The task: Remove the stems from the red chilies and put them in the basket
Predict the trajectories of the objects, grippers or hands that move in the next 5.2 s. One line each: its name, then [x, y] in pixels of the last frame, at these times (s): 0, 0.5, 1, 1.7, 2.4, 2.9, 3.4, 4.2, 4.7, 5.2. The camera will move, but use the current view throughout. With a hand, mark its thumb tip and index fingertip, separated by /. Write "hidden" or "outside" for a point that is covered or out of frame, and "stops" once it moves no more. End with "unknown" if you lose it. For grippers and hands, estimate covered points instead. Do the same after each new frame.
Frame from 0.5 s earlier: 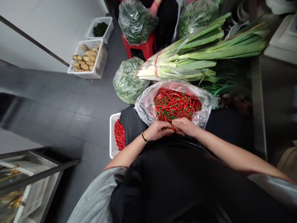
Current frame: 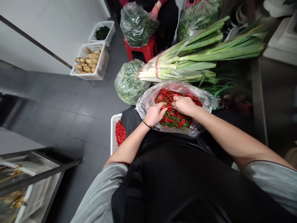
handful of red chilies: [163, 108] [157, 108] [177, 110] [165, 109] [161, 107] [171, 126] [163, 119] [161, 114] [161, 107] [173, 132]
left hand: [167, 108]/[167, 107] [165, 102]/[164, 108] [192, 115]/[185, 113] [175, 110]/[173, 112] [172, 109]/[170, 110] [181, 134]/[172, 130] [170, 118]/[171, 117] [161, 102]/[166, 106] [174, 108]/[170, 109] [181, 139]/[175, 136]
right hand: [172, 105]/[174, 107] [180, 115]/[178, 114] [186, 107]/[189, 109] [184, 115]/[185, 115] [180, 106]/[180, 106] [178, 128]/[185, 134] [183, 104]/[182, 105] [167, 124]/[176, 128] unknown

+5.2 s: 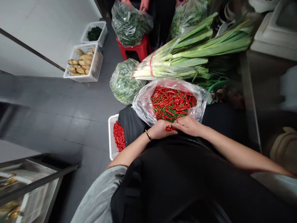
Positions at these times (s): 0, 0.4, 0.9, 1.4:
handful of red chilies: [169, 128] [160, 121] [153, 117] [163, 111]
left hand: [177, 134]/[172, 132] [169, 119]/[164, 124] [163, 121]/[166, 119] [173, 116]/[170, 112]
right hand: [172, 126]/[181, 133] [165, 112]/[171, 118] [172, 116]/[173, 115] [174, 107]/[176, 109]

